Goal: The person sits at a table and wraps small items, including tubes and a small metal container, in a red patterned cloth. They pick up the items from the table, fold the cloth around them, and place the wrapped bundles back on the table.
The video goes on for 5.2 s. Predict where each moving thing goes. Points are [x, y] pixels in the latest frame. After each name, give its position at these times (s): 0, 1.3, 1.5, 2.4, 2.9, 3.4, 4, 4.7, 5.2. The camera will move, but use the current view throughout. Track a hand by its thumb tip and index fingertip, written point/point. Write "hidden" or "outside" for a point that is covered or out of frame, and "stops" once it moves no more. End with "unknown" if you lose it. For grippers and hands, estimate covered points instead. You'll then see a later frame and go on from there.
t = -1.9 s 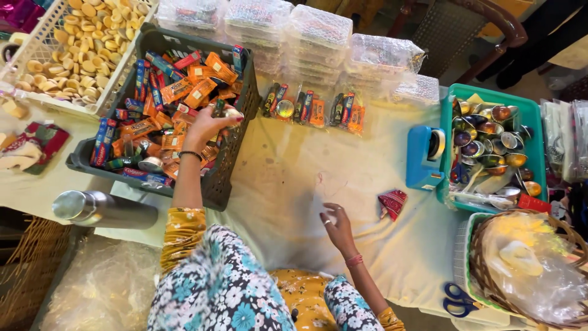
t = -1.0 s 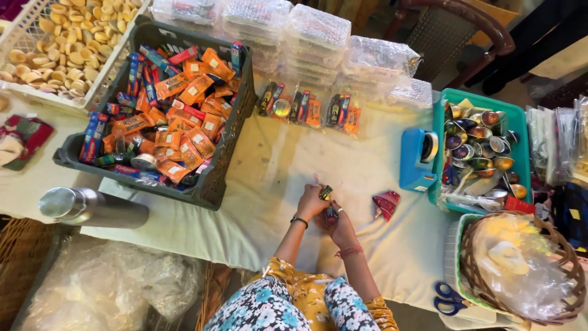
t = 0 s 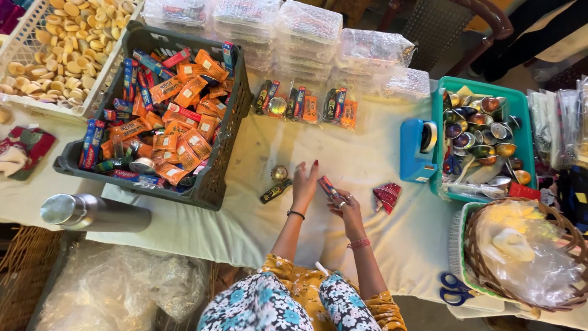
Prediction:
red patterned cloth: [387, 196] hidden hidden hidden [328, 169] [325, 185] [347, 177] [331, 169] [336, 193]
blue and red toothpaste box: [330, 190] [331, 159] [335, 161] [335, 163] [337, 161] [320, 168] [321, 163] [323, 155] [341, 165]
left hand: [317, 166]/[301, 161] [326, 162]/[330, 146] [330, 164]/[334, 146] [307, 158]/[333, 155] [310, 157]/[335, 153] [320, 161]/[321, 157] [334, 159]/[334, 162] [331, 167]/[324, 161] [348, 180]/[345, 176]
right hand: [339, 197]/[335, 191] [329, 189]/[328, 174] [341, 181]/[337, 163] [327, 178]/[319, 171] [333, 175]/[328, 161] [326, 193]/[321, 177] [354, 182]/[356, 167] [369, 184]/[368, 176] [362, 178]/[337, 170]

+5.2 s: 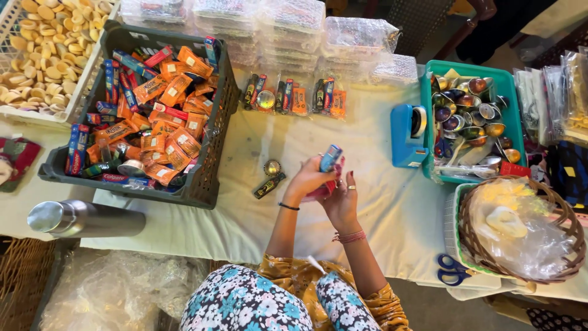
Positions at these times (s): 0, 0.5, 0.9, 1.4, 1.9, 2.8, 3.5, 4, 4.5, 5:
red patterned cloth: [326, 188] [346, 181] [326, 189] [324, 192] [360, 155] [359, 171] [369, 165] [357, 161] [352, 167] [340, 179]
blue and red toothpaste box: [329, 160] [338, 158] [326, 163] [326, 166] [332, 175] [341, 189] [366, 187] [351, 177] [335, 186] [326, 197]
left hand: [337, 174]/[334, 170] [347, 165]/[333, 150] [324, 152]/[321, 151] [324, 156]/[326, 161] [348, 166]/[339, 164] [375, 240]/[387, 210] outside [389, 232]/[386, 199] [334, 200]/[325, 183] [323, 207]/[314, 194]
right hand: [350, 172]/[326, 165] [366, 173]/[341, 162] [335, 181]/[327, 171] [335, 184]/[321, 183] [370, 150]/[361, 142] [373, 163]/[363, 158] [372, 162]/[370, 158] [358, 167]/[353, 163] [363, 164]/[352, 161] [350, 177]/[339, 174]

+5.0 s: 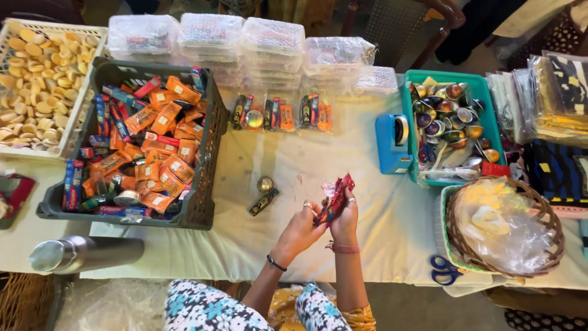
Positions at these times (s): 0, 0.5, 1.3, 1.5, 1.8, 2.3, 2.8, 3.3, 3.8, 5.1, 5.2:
red patterned cloth: [339, 192] [333, 170] [340, 163] [324, 154] [344, 161] [343, 167] [329, 167] [323, 163] [346, 169] [327, 170] [339, 170]
blue and red toothpaste box: [327, 212] [322, 188] [333, 188] [320, 169] [335, 187] [334, 194] [325, 191] [316, 182] [332, 185] [321, 198] [331, 203]
left hand: [325, 223]/[315, 210] [325, 188]/[316, 181] [333, 196]/[322, 190] [326, 172]/[313, 167] [335, 197]/[322, 190] [331, 202]/[320, 198] [326, 193]/[318, 191] [321, 185]/[311, 192] [329, 191]/[320, 194] [317, 181]/[326, 197] [325, 196]/[332, 213]
right hand: [348, 189]/[338, 187] [346, 169]/[331, 168] [348, 159]/[337, 159] [333, 157]/[320, 154] [353, 153]/[344, 155] [352, 158]/[344, 159] [339, 160]/[330, 158] [333, 158]/[323, 152] [356, 159]/[345, 159] [340, 157]/[331, 155] [352, 155]/[340, 156]

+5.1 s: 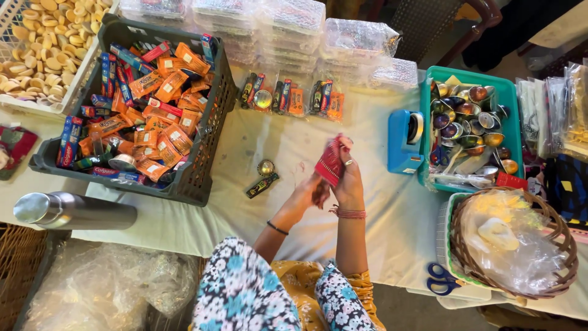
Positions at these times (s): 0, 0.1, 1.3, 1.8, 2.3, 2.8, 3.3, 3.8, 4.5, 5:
red patterned cloth: [331, 161] [343, 163] [333, 165] [345, 164] [363, 166] [348, 167] [330, 168] [323, 164] [331, 161] [331, 162]
blue and red toothpaste box: [321, 188] [330, 195] [341, 155] [331, 182] [340, 191] [333, 192] [336, 173] [340, 153] [311, 172] [309, 167]
left hand: [318, 171]/[326, 188] [325, 187]/[330, 205] [325, 174]/[322, 186] [324, 180]/[329, 194] [336, 200]/[332, 207] [332, 197]/[327, 213] [323, 187]/[325, 205] [315, 178]/[318, 196] [294, 166]/[306, 192] [314, 178]/[318, 196]
right hand: [346, 149]/[337, 146] [358, 148]/[346, 148] [349, 151]/[339, 142] [362, 153]/[347, 148] [377, 161]/[373, 150] [364, 156]/[357, 149] [352, 155]/[342, 149] [344, 152]/[334, 146] [354, 154]/[342, 148] [356, 151]/[342, 147]

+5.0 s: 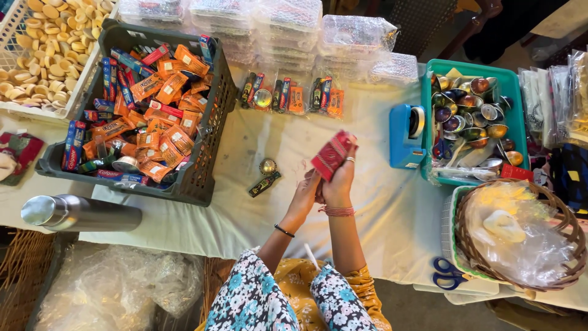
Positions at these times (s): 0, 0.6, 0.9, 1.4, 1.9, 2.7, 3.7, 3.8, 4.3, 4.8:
red patterned cloth: [332, 155] [323, 174] [346, 166] [350, 157] [355, 161] [323, 167] [329, 159] [329, 160] [357, 147] [315, 160]
blue and red toothpaste box: [311, 160] [304, 156] [323, 189] [324, 183] [320, 180] [294, 157] [313, 149] [312, 149] [333, 188] [302, 149]
left hand: [315, 172]/[320, 191] [306, 162]/[292, 138] [329, 191]/[331, 174] [331, 190]/[329, 171] [327, 189]/[320, 175] [314, 156]/[292, 131] [343, 179]/[326, 171] [342, 177]/[324, 172] [353, 197]/[346, 200] [332, 175]/[290, 136]
right hand: [357, 144]/[342, 140] [329, 149]/[320, 162] [360, 144]/[354, 160] [365, 150]/[355, 147] [368, 152]/[361, 145] [325, 154]/[316, 157] [337, 152]/[333, 151] [336, 159]/[332, 153] [373, 143]/[361, 146] [329, 155]/[321, 158]

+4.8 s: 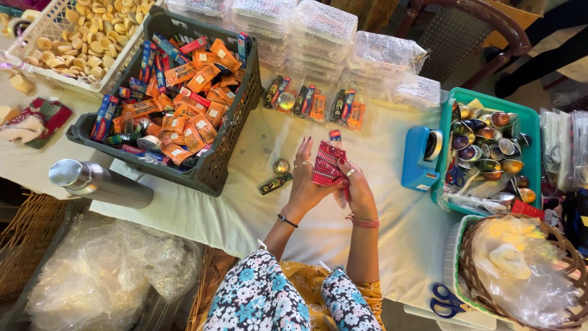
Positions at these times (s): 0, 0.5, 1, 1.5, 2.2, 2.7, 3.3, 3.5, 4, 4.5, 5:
red patterned cloth: [329, 165] [358, 164] [372, 171] [415, 191] [388, 173] [397, 174] [397, 179] [382, 175] [352, 167] [342, 160] [345, 154]
blue and red toothpaste box: [336, 143] [346, 170] [358, 183] [408, 204] stops
small dark bottle with gold label: [275, 183] [275, 183] [275, 183] [270, 182] [305, 191] [337, 190] [329, 171] [324, 160] [326, 158] [364, 186] [356, 171]
left hand: [345, 182]/[308, 139] [338, 188]/[335, 163] [348, 203]/[343, 186] [288, 197]/[279, 175] [283, 194]/[282, 189] [337, 208]/[323, 193] [327, 177]/[331, 184] [322, 170]/[329, 171] [346, 175]/[334, 159] [344, 189]/[344, 177] [352, 189]/[345, 176]
right hand: [343, 162]/[334, 164] [373, 158]/[364, 165] [392, 165]/[385, 171] [426, 194]/[423, 194] [405, 176]/[385, 165] [426, 181]/[397, 167] [406, 175]/[400, 172] [406, 173]/[390, 162] [376, 161]/[365, 151] [356, 158]/[328, 156] [371, 157]/[348, 150]

